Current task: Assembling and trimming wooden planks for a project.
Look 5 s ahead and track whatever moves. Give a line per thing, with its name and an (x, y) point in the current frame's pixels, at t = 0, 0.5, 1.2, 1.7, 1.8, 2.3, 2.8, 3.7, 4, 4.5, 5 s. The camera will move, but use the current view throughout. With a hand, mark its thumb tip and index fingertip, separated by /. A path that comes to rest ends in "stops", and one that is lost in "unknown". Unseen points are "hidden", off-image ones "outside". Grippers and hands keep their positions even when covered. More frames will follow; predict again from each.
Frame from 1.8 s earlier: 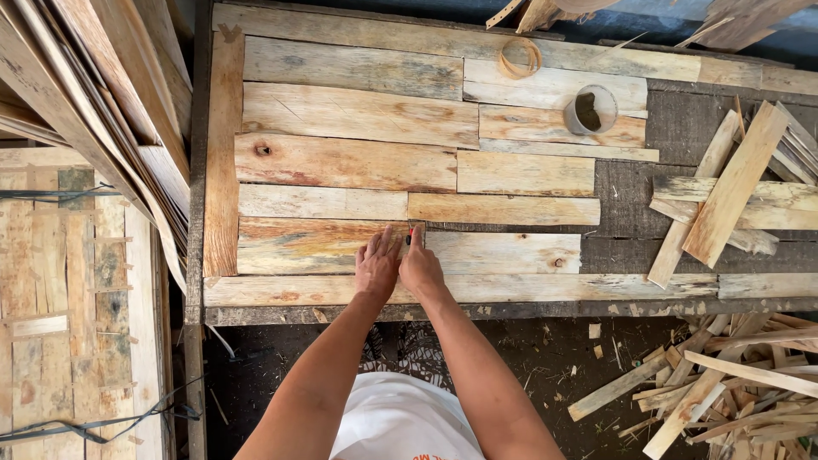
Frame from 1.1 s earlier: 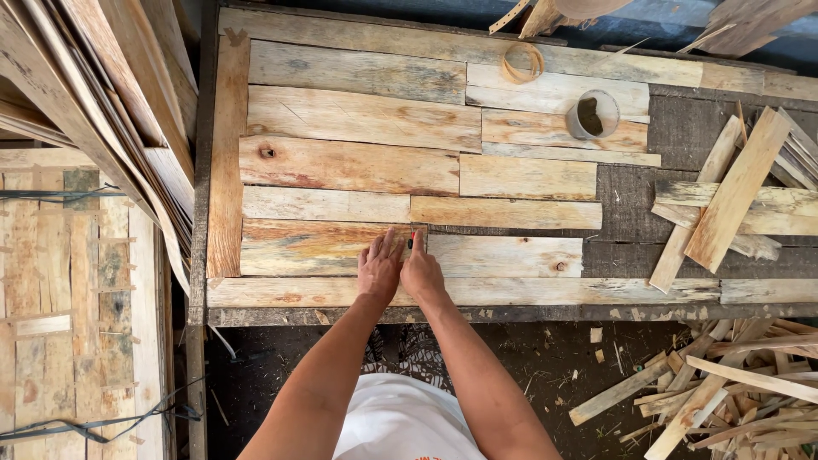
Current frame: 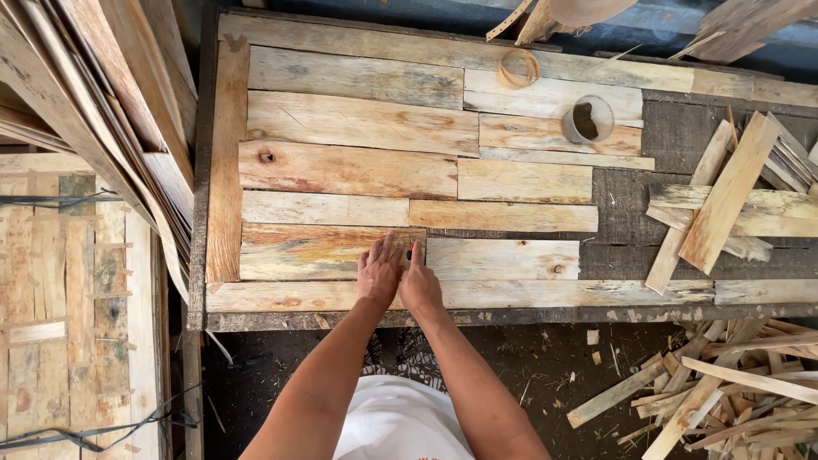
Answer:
red utility knife: (413, 252) (436, 256) (438, 248) (431, 247) (431, 248) stops
left hand: (399, 270)/(401, 241) (400, 268)/(398, 242) (392, 284)/(425, 252) stops
right hand: (404, 271)/(423, 239) (434, 266)/(439, 259) (444, 255)/(440, 242) (440, 254)/(432, 239) (440, 254)/(431, 239) (438, 251)/(429, 236) stops

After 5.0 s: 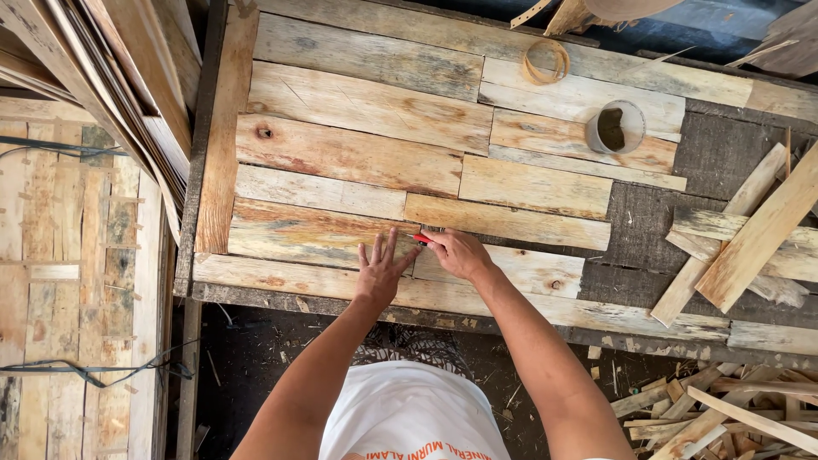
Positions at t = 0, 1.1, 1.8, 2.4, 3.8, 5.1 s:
red utility knife: (422, 239) (425, 237) (436, 237) (442, 238) (410, 238) (407, 240)
left hand: (383, 273)/(420, 246) (385, 273)/(420, 245) (387, 270)/(421, 243) (384, 271)/(420, 243) (388, 265)/(396, 232) (395, 264)/(399, 230)
right hand: (432, 244)/(424, 231) (433, 240)/(425, 231) (444, 239)/(437, 233) (448, 244)/(446, 231) (408, 260)/(422, 227) (402, 264)/(419, 231)

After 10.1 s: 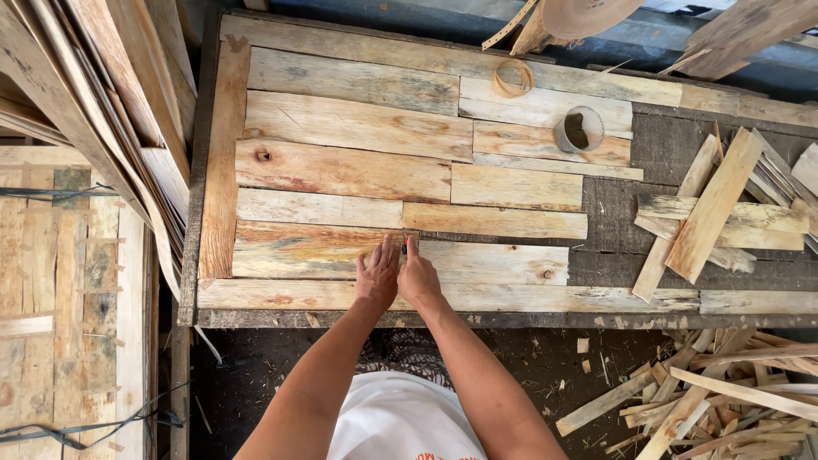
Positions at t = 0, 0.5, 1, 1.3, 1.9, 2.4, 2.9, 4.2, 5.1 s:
red utility knife: (406, 245) (406, 248) (407, 251) (411, 256) (426, 225) (437, 220) (414, 219) (417, 234) (405, 254)
right hand: (404, 265)/(416, 235) (402, 266)/(415, 235) (404, 271)/(415, 239) (407, 266)/(413, 264) (420, 236)/(424, 235) (426, 229)/(424, 231) (400, 232)/(417, 234) (415, 242)/(422, 230) (405, 270)/(411, 244)

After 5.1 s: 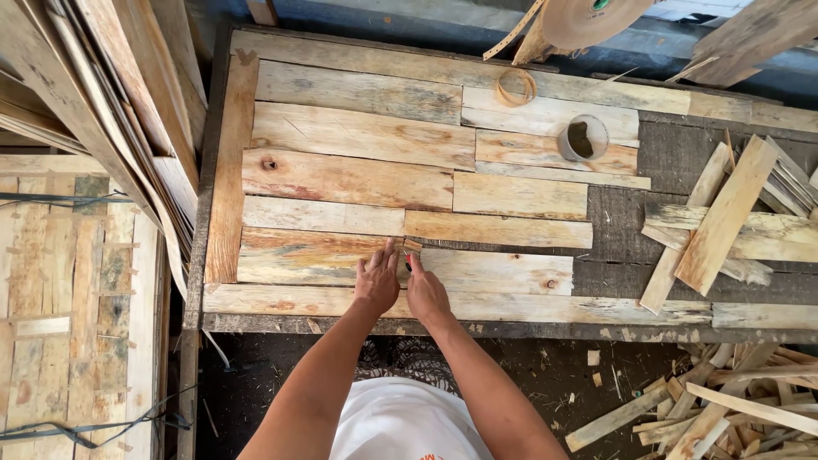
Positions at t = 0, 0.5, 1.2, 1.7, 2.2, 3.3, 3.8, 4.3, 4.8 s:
red utility knife: (410, 262) (417, 241) (432, 233) (476, 236) (461, 208) (450, 119) (509, 212) (592, 244) (598, 240)
small wood offcut: (413, 244) (413, 244) (413, 244) (410, 253) (438, 226) hidden hidden hidden hidden
left hand: (395, 280)/(394, 249) (392, 278)/(394, 250) (391, 278)/(394, 251) (421, 249)/(416, 244) (434, 221)/(434, 225) (418, 168)/(420, 168) (438, 212)/(436, 211) (463, 250)/(459, 232) (470, 253)/(463, 236)
right hand: (410, 278)/(416, 252) (414, 248)/(422, 244) (425, 247)/(433, 247) (465, 251)/(463, 251) (448, 222)/(447, 223) (438, 121)/(436, 120) (498, 215)/(491, 221) (573, 246)/(579, 249) (584, 245)/(589, 245)

